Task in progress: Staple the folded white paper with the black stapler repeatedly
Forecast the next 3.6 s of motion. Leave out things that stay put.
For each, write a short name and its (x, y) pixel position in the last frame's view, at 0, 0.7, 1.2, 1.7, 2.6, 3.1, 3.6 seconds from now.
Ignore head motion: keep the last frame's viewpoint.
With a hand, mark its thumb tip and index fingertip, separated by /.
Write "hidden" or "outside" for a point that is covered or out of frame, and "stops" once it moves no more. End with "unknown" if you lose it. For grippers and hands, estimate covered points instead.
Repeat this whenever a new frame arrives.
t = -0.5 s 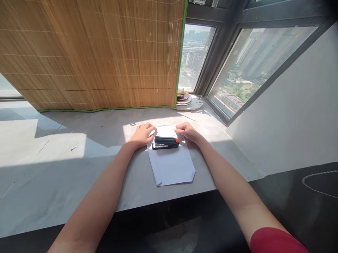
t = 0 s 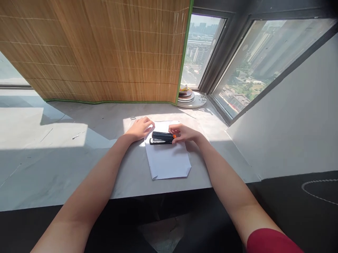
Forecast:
black stapler: (163, 138) (162, 131) (158, 129) (160, 137) (159, 140) (158, 139) (121, 149)
right hand: (170, 143)/(177, 134) (165, 134)/(165, 132) (162, 135)/(162, 130) (167, 144)/(164, 137) (174, 139)/(169, 143) (164, 148)/(160, 139) (130, 157)/(126, 158)

